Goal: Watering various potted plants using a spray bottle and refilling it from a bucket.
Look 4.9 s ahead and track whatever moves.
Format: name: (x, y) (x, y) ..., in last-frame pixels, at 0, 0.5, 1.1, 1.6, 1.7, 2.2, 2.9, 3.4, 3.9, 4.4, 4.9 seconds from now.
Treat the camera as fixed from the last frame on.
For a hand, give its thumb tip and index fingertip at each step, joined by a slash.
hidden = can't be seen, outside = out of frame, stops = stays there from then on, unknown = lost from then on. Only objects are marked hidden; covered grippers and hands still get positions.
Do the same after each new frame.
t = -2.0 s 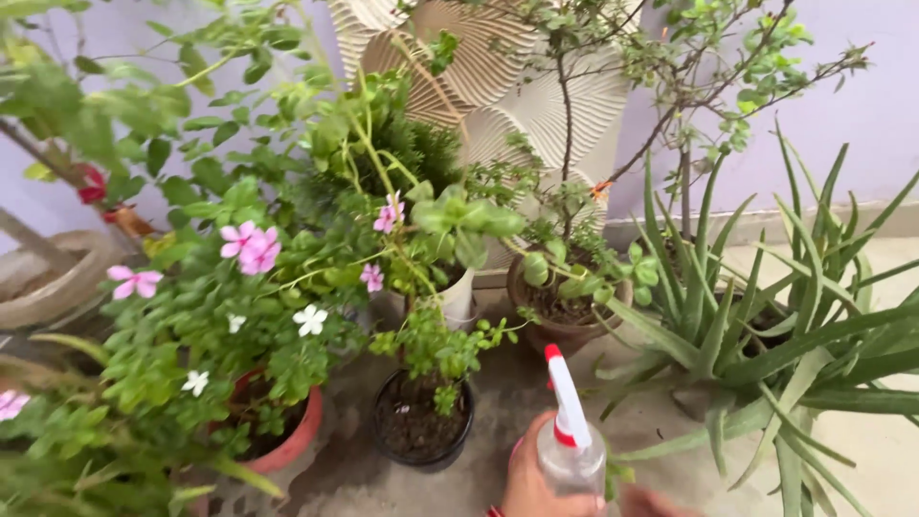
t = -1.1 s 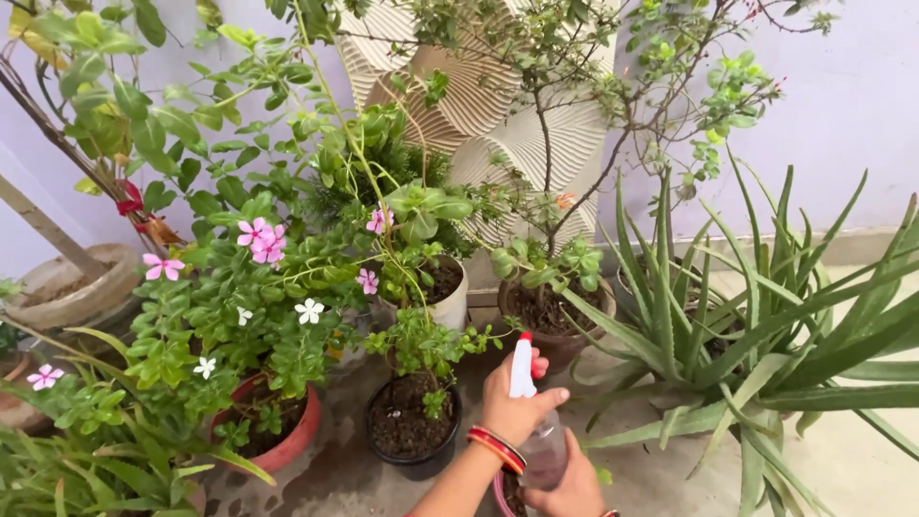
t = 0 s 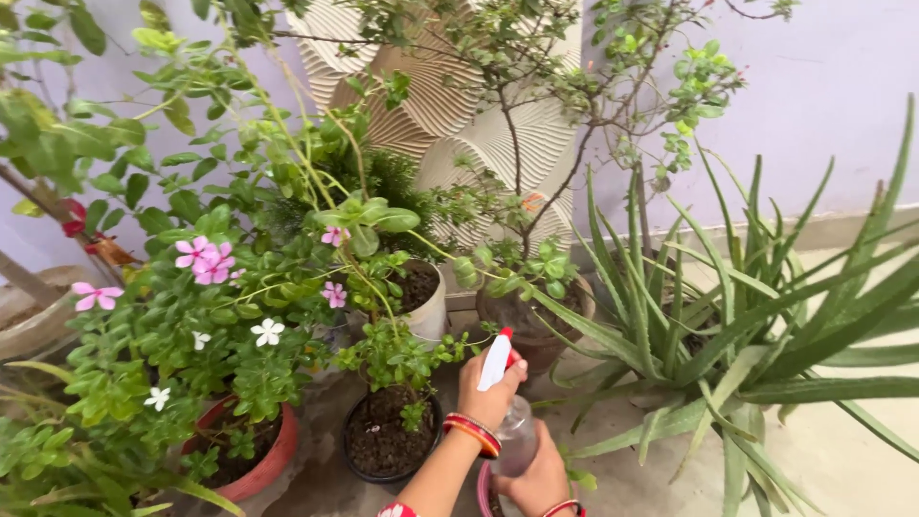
clear spray bottle with white and red trigger head: (510, 422) (517, 426) (518, 400) (523, 402) (522, 404) (523, 410) (540, 411) (549, 397) (547, 387) (546, 387) (537, 385)
left hand: (522, 363)/(516, 363) (524, 362)/(520, 369) (529, 342)/(520, 350) (534, 339)/(524, 347) (537, 345)/(528, 345) (538, 353)/(526, 353) (561, 354)/(553, 354) (571, 334)/(560, 337) (554, 325)/(546, 324) (551, 323)/(541, 323) (538, 324)/(531, 325)
right hand: (491, 476)/(516, 420) (503, 482)/(531, 427) (504, 451)/(522, 418) (506, 438)/(522, 400) (505, 440)/(518, 403) (504, 447)/(522, 413) (518, 442)/(543, 417) (527, 423)/(555, 397) (526, 417)/(550, 395) (528, 417)/(541, 395) (524, 418)/(540, 392)

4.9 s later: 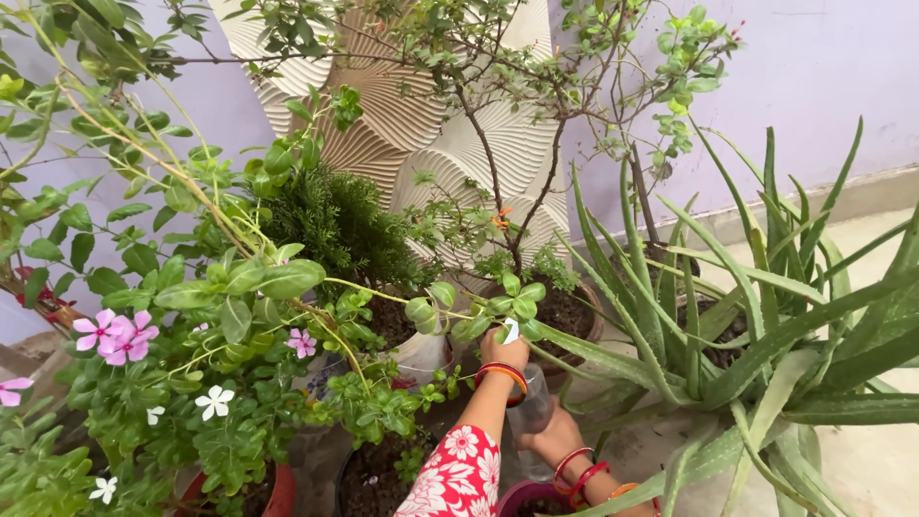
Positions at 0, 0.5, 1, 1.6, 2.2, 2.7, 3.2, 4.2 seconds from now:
clear spray bottle with white and red trigger head: (530, 401) (527, 400) (518, 400) (519, 396) (516, 399) (507, 406) (491, 419) (513, 419)
left hand: (526, 332)/(519, 333) (520, 329)/(511, 329) (517, 331)/(508, 329) (512, 325)/(501, 322) (509, 327)/(503, 328) (501, 337)/(490, 341) (489, 333)/(479, 338) (509, 327)/(496, 322)
right hand: (517, 441)/(534, 408) (514, 439)/(531, 404) (509, 442)/(523, 404) (512, 437)/(527, 393) (507, 443)/(525, 399) (504, 457)/(518, 417) (470, 475)/(515, 425) (497, 470)/(532, 428)

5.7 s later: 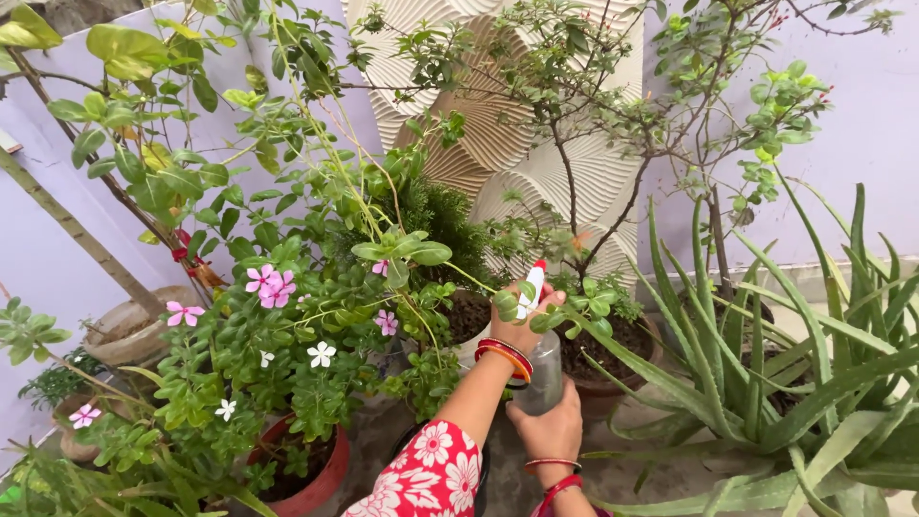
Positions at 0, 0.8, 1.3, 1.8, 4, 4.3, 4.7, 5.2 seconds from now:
clear spray bottle with white and red trigger head: (538, 365) (529, 366) (531, 370) (533, 374) outside outside outside outside
left hand: (559, 291)/(552, 299) (527, 296)/(517, 292) (553, 308)/(545, 298) (551, 306)/(547, 301) outside outside outside outside
right hand: (513, 403)/(556, 374) (513, 407)/(556, 369) (506, 407)/(551, 381) (507, 411)/(553, 385) outside outside outside outside

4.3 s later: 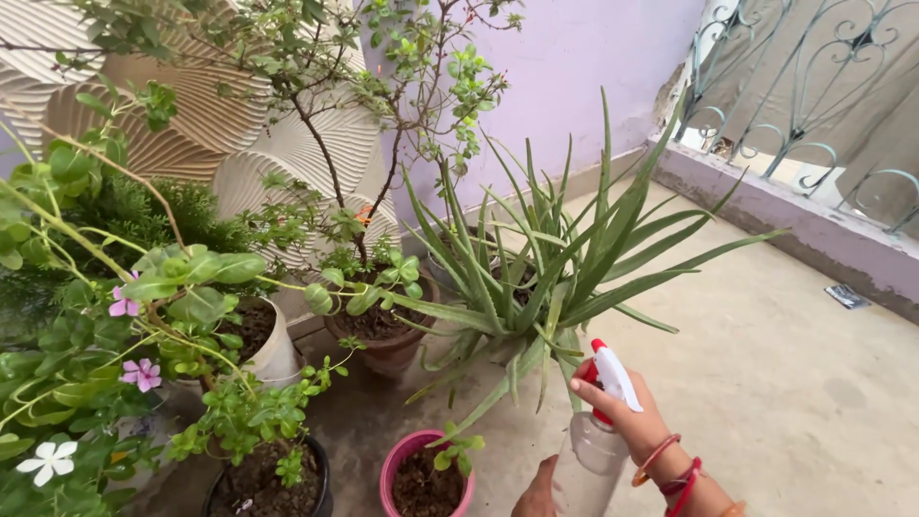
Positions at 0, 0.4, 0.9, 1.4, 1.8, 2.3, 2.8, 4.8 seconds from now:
clear spray bottle with white and red trigger head: (595, 444) (601, 452) (597, 442) (613, 428) (622, 419) (628, 415) (623, 412) (544, 454)
left hand: (549, 483)/(555, 457) (568, 497)/(561, 466) (562, 494)/(557, 456) (612, 516)/(566, 438) (617, 500)/(576, 424) (625, 497)/(577, 420) (626, 497)/(584, 422) unknown
right hand: (578, 382)/(579, 379) (588, 383)/(586, 382) (587, 373)/(584, 375) (611, 360)/(607, 365) (631, 353)/(625, 362) (638, 345)/(630, 354) (625, 349)/(619, 354) (526, 401)/(530, 400)

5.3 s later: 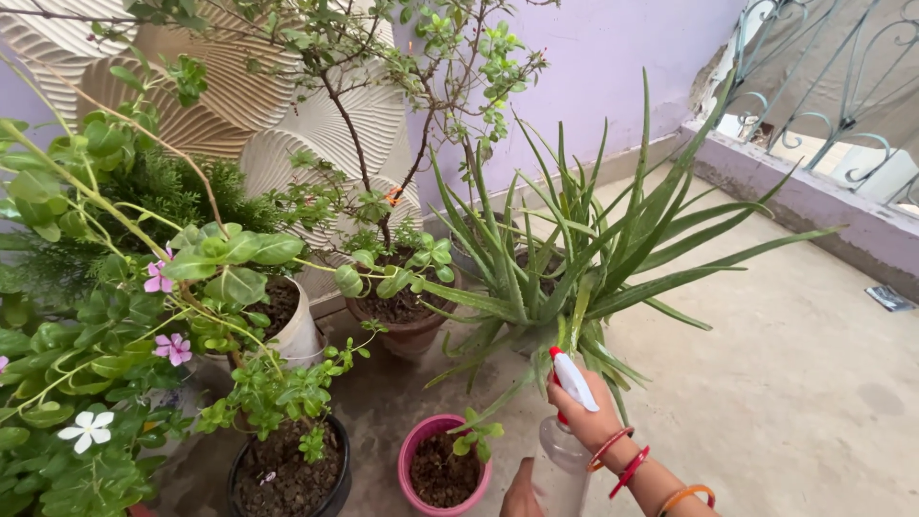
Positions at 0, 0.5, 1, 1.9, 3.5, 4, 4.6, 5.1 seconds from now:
clear spray bottle with white and red trigger head: (563, 447) (570, 440) (572, 437) (576, 439) (473, 431) (467, 427) (481, 422) (485, 422)
right hand: (551, 391)/(551, 392) (561, 379)/(558, 389) (566, 378)/(561, 382) (565, 375)/(562, 380) (441, 399)/(481, 345) (445, 395)/(465, 371) (462, 385)/(484, 371) (465, 388)/(484, 372)

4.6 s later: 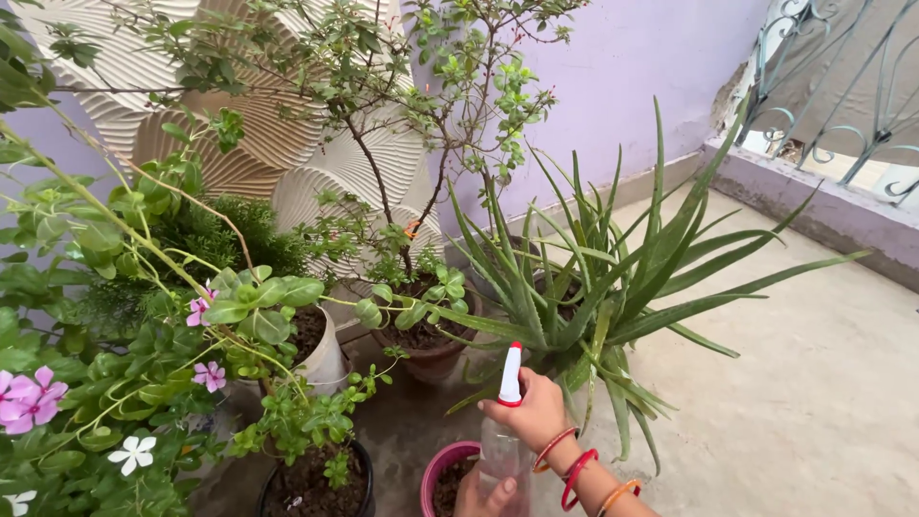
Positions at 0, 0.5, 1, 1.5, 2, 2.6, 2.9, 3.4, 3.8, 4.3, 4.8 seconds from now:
clear spray bottle with white and red trigger head: (504, 442) (507, 442) (504, 443) (499, 444) (497, 446) (474, 437) (486, 417) (483, 401) (485, 402) (485, 397) (485, 390)
left hand: (509, 483)/(508, 457) (514, 480)/(514, 453) (513, 484)/(512, 453) (507, 484)/(506, 455) (499, 486)/(500, 449) (495, 385)/(482, 346) (507, 354)/(496, 351) (517, 341)/(507, 350) (520, 340)/(509, 352) (519, 341)/(512, 341) (514, 328)/(507, 332)
right hand: (483, 407)/(503, 392) (486, 410)/(503, 392) (480, 407)/(499, 386) (474, 411)/(493, 389) (469, 416)/(490, 371) (459, 469)/(472, 421) (469, 442)/(479, 403) (455, 432)/(475, 394) (458, 420)/(483, 394) (460, 416)/(488, 388) (460, 413)/(488, 380)

